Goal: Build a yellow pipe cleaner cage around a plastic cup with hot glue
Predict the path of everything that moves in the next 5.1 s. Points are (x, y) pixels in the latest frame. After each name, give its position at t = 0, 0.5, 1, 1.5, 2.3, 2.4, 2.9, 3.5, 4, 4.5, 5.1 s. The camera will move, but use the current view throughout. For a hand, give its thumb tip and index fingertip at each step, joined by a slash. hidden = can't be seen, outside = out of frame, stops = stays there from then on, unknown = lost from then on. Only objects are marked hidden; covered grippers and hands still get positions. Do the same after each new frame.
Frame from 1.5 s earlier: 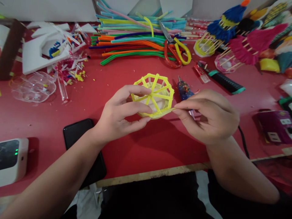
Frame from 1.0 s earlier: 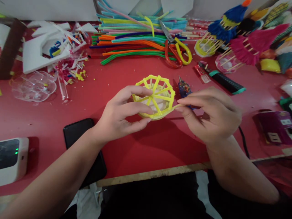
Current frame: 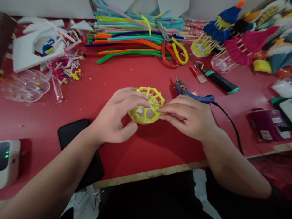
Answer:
yellow pipe cleaner cage: (146, 105) (147, 101) (146, 100) (146, 99) (143, 98) stops
long yellow pipe cleaner: (161, 114) (155, 113) (155, 111) (156, 110) (158, 112) (158, 112) (158, 111) (158, 110) (158, 110) (157, 113) (157, 113)
left hand: (134, 121)/(152, 112) (147, 119)/(147, 116) (145, 118)/(145, 116) (142, 118)/(144, 112) (143, 116)/(146, 111) (142, 115)/(145, 111) (144, 116)/(139, 112) (141, 114)/(139, 114) (144, 119)/(146, 111) (145, 117)/(145, 116) (150, 126)/(148, 110)
right hand: (160, 116)/(158, 115) (156, 116)/(155, 114) (160, 112)/(154, 112) (164, 110)/(155, 111) (160, 111)/(160, 115) (159, 112)/(160, 114) (160, 111)/(160, 113) (160, 110)/(161, 111) (161, 110)/(160, 112) (158, 114)/(157, 116) (159, 113)/(158, 115)

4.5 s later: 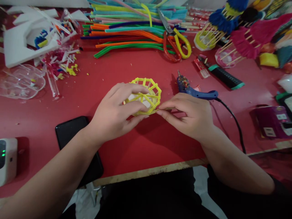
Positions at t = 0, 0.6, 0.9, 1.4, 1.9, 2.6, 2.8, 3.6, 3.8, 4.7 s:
left hand: (145, 114)/(145, 113) (151, 124)/(148, 107) (129, 87)/(131, 91) (105, 72)/(109, 57) (137, 150)/(139, 175) (53, 53)/(75, 62) (50, 48)/(80, 77) (141, 111)/(143, 104) (143, 112)/(143, 106) (149, 111)/(144, 110)
right hand: (159, 111)/(158, 113) (159, 110)/(159, 112) (159, 110)/(159, 112) (159, 110)/(160, 111) (159, 110)/(160, 110) (157, 110)/(158, 111) (158, 110)/(158, 111) (158, 110)/(156, 112) (157, 110)/(156, 113) (158, 106)/(151, 106)

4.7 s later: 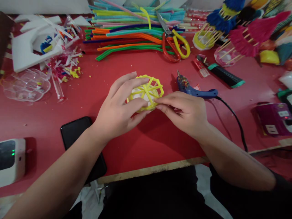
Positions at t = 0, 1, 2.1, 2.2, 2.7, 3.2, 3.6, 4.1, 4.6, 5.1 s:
yellow pipe cleaner cage: (146, 93) (146, 92) (162, 77) (164, 75) (160, 80) (158, 79) (156, 80) (156, 80) (155, 82) (153, 86)
long yellow pipe cleaner: (154, 106) (153, 107) (171, 100) (172, 99) (169, 102) (165, 103) (164, 103) (163, 103) (161, 105) (159, 106)
left hand: (149, 110)/(145, 109) (145, 112)/(147, 109) (102, 71)/(95, 83) (135, 108)/(124, 117) (120, 74)/(117, 81) (145, 101)/(131, 91) (145, 101)/(129, 91) (143, 93)/(130, 92) (139, 87)/(128, 91) (131, 89)/(130, 94)
right hand: (158, 106)/(152, 105) (161, 103)/(153, 106) (180, 97)/(171, 100) (181, 95)/(172, 99) (181, 98)/(167, 104) (178, 99)/(165, 104) (176, 101)/(161, 103) (177, 100)/(162, 106) (175, 102)/(160, 107) (172, 103)/(159, 108)

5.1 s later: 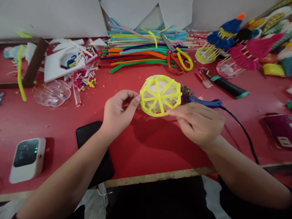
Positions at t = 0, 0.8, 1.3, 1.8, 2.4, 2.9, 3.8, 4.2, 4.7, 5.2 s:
yellow pipe cleaner cage: (161, 96) (164, 95) (167, 94) (169, 91) (173, 90) (173, 90) (170, 93) (169, 93) (170, 94) (172, 95)
long yellow pipe cleaner: (166, 113) (178, 113) (185, 112) (187, 109) (190, 109) (191, 109) (188, 109) (188, 109) (189, 110) (185, 116)
left hand: (141, 97)/(139, 102) (117, 80)/(123, 88) (128, 88)/(117, 92) (127, 84)/(122, 86) (128, 89)/(127, 89) (111, 90)/(100, 73) (107, 81)/(98, 79) (91, 66)/(92, 67) (102, 81)/(97, 55) (156, 110)/(154, 110)
right hand: (178, 111)/(166, 115) (178, 110)/(176, 113) (183, 110)/(183, 111) (184, 108)/(188, 104) (188, 107)/(190, 104) (188, 108)/(192, 104) (187, 107)/(188, 106) (188, 108)/(186, 106) (186, 110)/(188, 107) (186, 112)/(184, 114)

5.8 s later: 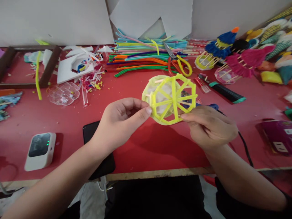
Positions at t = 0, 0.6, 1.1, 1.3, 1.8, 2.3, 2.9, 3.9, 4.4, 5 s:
yellow pipe cleaner cage: (169, 99) (174, 95) (174, 96) (172, 96) (170, 96) (167, 100) (172, 93) (159, 102) (156, 111) (154, 111)
long yellow pipe cleaner: (180, 119) (180, 118) (174, 121) (172, 120) (174, 119) (171, 121) (177, 111) (165, 116) (163, 120) (163, 117)
left hand: (152, 111)/(151, 111) (151, 102)/(151, 100) (155, 105)/(149, 99) (155, 103)/(150, 101) (145, 94)/(146, 90) (144, 98)/(148, 97) (132, 139)/(131, 106) (163, 132)/(165, 125) (150, 125)/(155, 122) (150, 123)/(153, 123)
right hand: (185, 116)/(183, 115) (189, 117)/(182, 113) (179, 122)/(167, 124) (178, 120)/(167, 124) (182, 119)/(171, 122) (180, 118)/(169, 122) (183, 110)/(174, 111) (173, 115)/(162, 119) (167, 117)/(161, 120) (166, 116)/(161, 117)

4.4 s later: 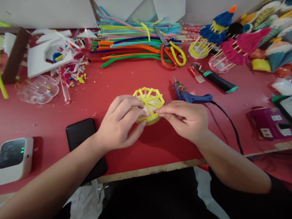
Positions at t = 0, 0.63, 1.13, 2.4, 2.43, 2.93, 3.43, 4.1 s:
yellow pipe cleaner cage: (148, 105) (146, 106) (138, 100) (138, 101) (138, 101) (141, 96) (143, 98) (144, 100)
long yellow pipe cleaner: (156, 115) (156, 113) (163, 137) (173, 123) (172, 122) (198, 143) (186, 140) (188, 141)
blue hot glue gun: (189, 96) (189, 96) (189, 96) hidden hidden (205, 124) (193, 123) (193, 123)
left hand: (142, 122)/(147, 119) (142, 119)/(145, 119) (139, 114)/(142, 114) (145, 119)/(122, 84) (145, 118)/(122, 84) (147, 128)/(130, 92) (149, 126)/(131, 94) (149, 128)/(132, 96)
right hand: (160, 112)/(154, 115) (159, 111)/(154, 112) (163, 124)/(160, 127) unknown

